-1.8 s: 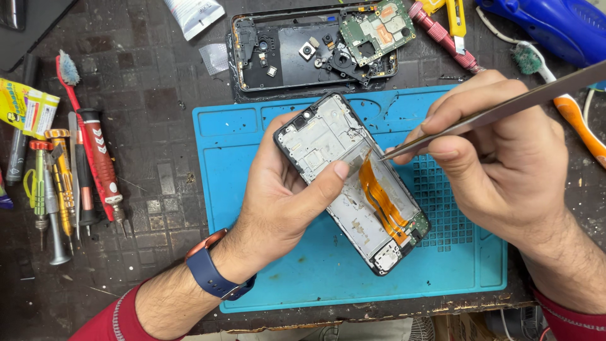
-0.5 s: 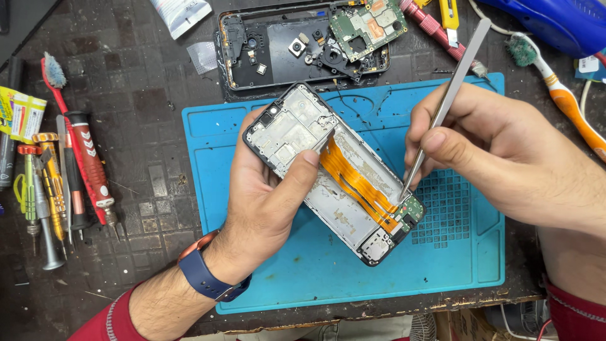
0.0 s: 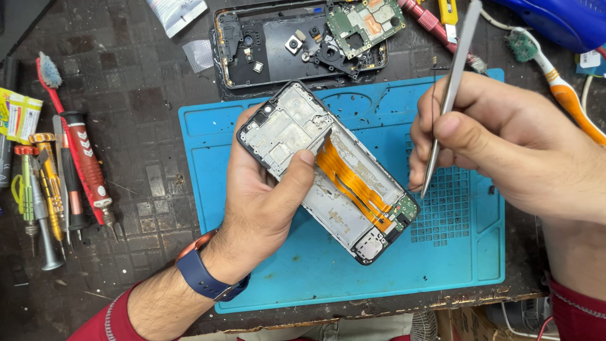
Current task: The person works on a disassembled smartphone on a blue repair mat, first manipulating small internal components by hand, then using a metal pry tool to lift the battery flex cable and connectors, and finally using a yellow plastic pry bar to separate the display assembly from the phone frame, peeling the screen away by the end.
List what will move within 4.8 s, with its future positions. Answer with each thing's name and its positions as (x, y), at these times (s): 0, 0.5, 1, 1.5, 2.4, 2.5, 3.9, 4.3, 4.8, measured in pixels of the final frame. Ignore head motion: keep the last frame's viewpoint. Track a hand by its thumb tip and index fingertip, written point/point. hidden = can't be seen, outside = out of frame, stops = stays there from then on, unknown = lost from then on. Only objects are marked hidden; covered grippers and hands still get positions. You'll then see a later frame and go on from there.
smartphone frame with silver interior: (328, 173) (327, 172) (326, 171) (332, 177) (336, 175) (337, 174) (360, 204) (348, 199) (346, 199)
metal tweezers: (449, 98) (418, 130) (435, 185) (427, 72) hidden hidden (432, 128) (403, 94) (443, 74)
left hand: (307, 156)/(284, 108) (307, 156)/(284, 108) (311, 156)/(286, 109) (319, 162)/(300, 114) (321, 162)/(306, 115) (321, 161)/(305, 115) (297, 190)/(295, 170) (312, 171)/(290, 146) (312, 177)/(303, 164)
right hand: (444, 118)/(425, 130) (413, 195)/(405, 167) (436, 212)/(426, 206) (409, 74)/(417, 64) unknown

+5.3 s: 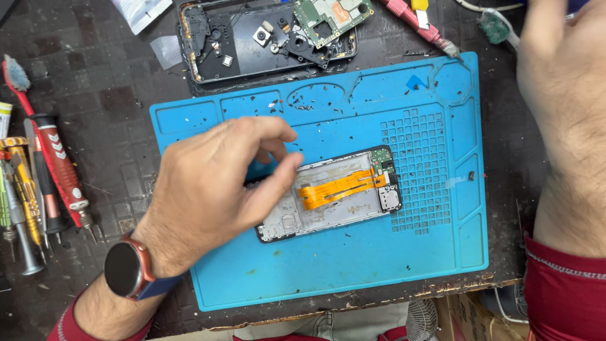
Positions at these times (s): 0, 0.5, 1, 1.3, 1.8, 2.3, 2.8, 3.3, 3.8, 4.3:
metal tweezers: (453, 30) (498, 1) stops
left hand: (297, 165)/(284, 141) (346, 233)/(339, 155) (342, 229)/(332, 154) (343, 230)/(330, 155) (343, 230)/(344, 169) (340, 213)/(334, 174) (336, 201)/(329, 172) (337, 202)/(328, 174) (337, 202)/(327, 173) (341, 217)/(330, 163)
right hand: (567, 17)/(558, 32) (417, 112)/(413, 110) (398, 167)/(390, 164) (402, 170)/(394, 166) (400, 157)/(394, 163) (402, 155)/(390, 171) (395, 167)/(385, 165) (398, 181)/(387, 171) (395, 163)/(394, 156) (575, 0)/(537, 29)

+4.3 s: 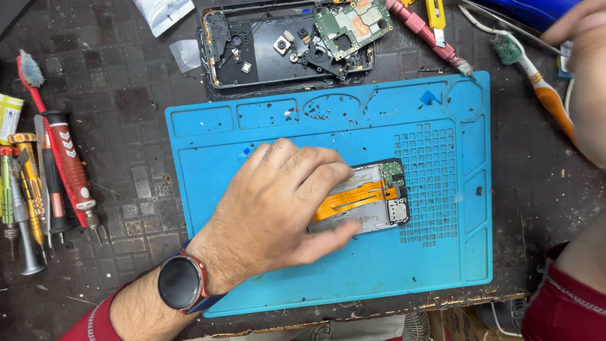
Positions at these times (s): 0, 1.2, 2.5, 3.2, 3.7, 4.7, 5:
smartphone frame with silver interior: (337, 201) (336, 206) (340, 190) (326, 182) stops
yellow utility knife: (436, 14) (453, 6) (561, 85) (494, 175) (501, 196) (400, 223) (477, 251)
small silver and black speaker module: (398, 211) (398, 211) (398, 211) (398, 211) (398, 211) (378, 186) (374, 135)
left hand: (349, 227)/(342, 173) (343, 244)/(352, 175) (344, 229)/(330, 155) (337, 221)/(319, 145) (336, 219)/(319, 143) (331, 222)/(317, 145) (331, 221)/(318, 145)
right hand: (582, 28)/(543, 52) (474, 25)/(484, 13) (455, 142)/(459, 113) (442, 195)/(434, 177) (432, 210)/(434, 191) (420, 262)/(420, 252) (433, 245)/(444, 225)

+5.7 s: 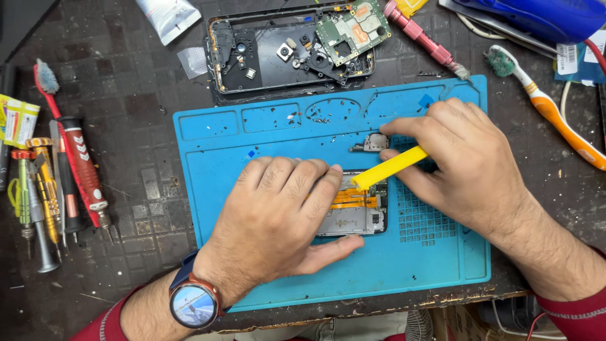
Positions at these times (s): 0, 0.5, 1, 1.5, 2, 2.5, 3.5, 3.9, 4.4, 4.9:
smartphone frame with silver interior: (331, 204) (329, 205) (319, 204) (319, 204) (319, 204) (337, 206) (335, 205) (322, 199) (336, 206) (348, 242)
yellow utility knife: (398, 164) (428, 246) (424, 250) (462, 195) (469, 177) (402, 238) (495, 147) (477, 153) (523, 124) (520, 143)
small silver and black speaker module: (374, 143) (383, 171) (342, 160) (250, 64) (253, 74) stops
left hand: (356, 239)/(331, 171) (340, 198)/(332, 153) (307, 174)/(314, 159) (232, 82)/(234, 60) (361, 223)/(345, 168) (356, 234)/(346, 181) (357, 242)/(341, 174) (344, 221)/(313, 164) (326, 197)/(340, 158) (331, 217)/(370, 170)
right hand: (390, 157)/(394, 130) (394, 178)/(408, 178) (387, 187)/(407, 171) (431, 141)/(452, 122) (454, 135)/(453, 117) (394, 202)/(380, 183) (444, 159)/(438, 149) (451, 134)/(450, 119) (474, 130)/(492, 106) (504, 156)/(514, 133)

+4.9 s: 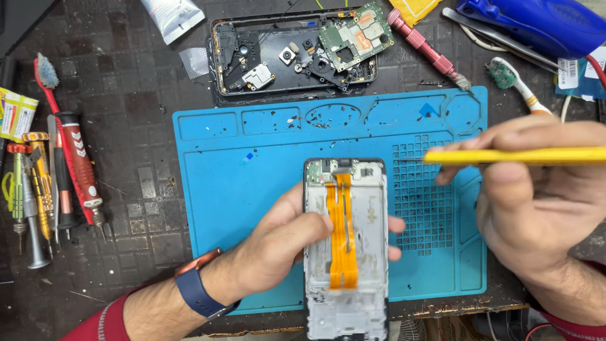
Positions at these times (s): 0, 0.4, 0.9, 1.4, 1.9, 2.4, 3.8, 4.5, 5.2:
smartphone frame with silver interior: (346, 249) (353, 261) (355, 263) (354, 260) (350, 256) (349, 257) (350, 261) (338, 230) (335, 234)
yellow utility knife: (521, 156) (490, 226) (470, 221) (438, 279) (358, 233) (386, 231) (415, 170) (435, 134) (392, 202)
small green charging board: (324, 171) (324, 171) (324, 171) (324, 171) (324, 171) (350, 174) (382, 136) (303, 67) (303, 67)
left hand: (329, 223)/(370, 177) (342, 242)/(359, 171) (344, 251)/(358, 176) (344, 248)/(356, 176) (345, 239)/(353, 171) (339, 239)/(352, 169) (338, 242)/(367, 198) (316, 202)/(333, 130) (330, 201)/(361, 180)
right hand: (504, 169)/(514, 146) (430, 219)/(449, 197) (413, 220)/(428, 201) (389, 256)/(399, 237) (378, 274)/(385, 273) (399, 252)/(408, 256) (382, 148)/(393, 134) (381, 120)/(384, 94) (372, 175)/(381, 165)

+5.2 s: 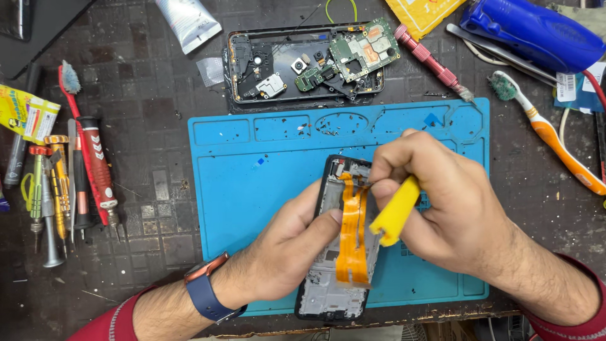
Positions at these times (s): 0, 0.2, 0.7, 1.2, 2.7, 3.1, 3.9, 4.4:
yellow utility knife: (398, 208) (430, 181) (457, 173) (481, 152) (370, 137) (377, 174) (527, 81) (470, 37)
orange flex cable: (353, 232) (365, 214) (369, 218) (390, 205) (364, 216) (369, 224) (507, 111) (420, 61)
left hand: (337, 206)/(366, 187) (342, 214)/(372, 194) (342, 215)/(370, 193) (346, 216)/(370, 196) (338, 204)/(359, 172) (342, 210)/(358, 178) (340, 202)/(363, 184) (340, 208)/(365, 188)
right hand: (379, 182)/(387, 172) (394, 166)/(401, 159) (401, 166)/(406, 156) (412, 158)/(417, 147) (376, 201)/(365, 132) (379, 174)/(359, 158) (432, 108)/(438, 100) (443, 69)/(459, 63)

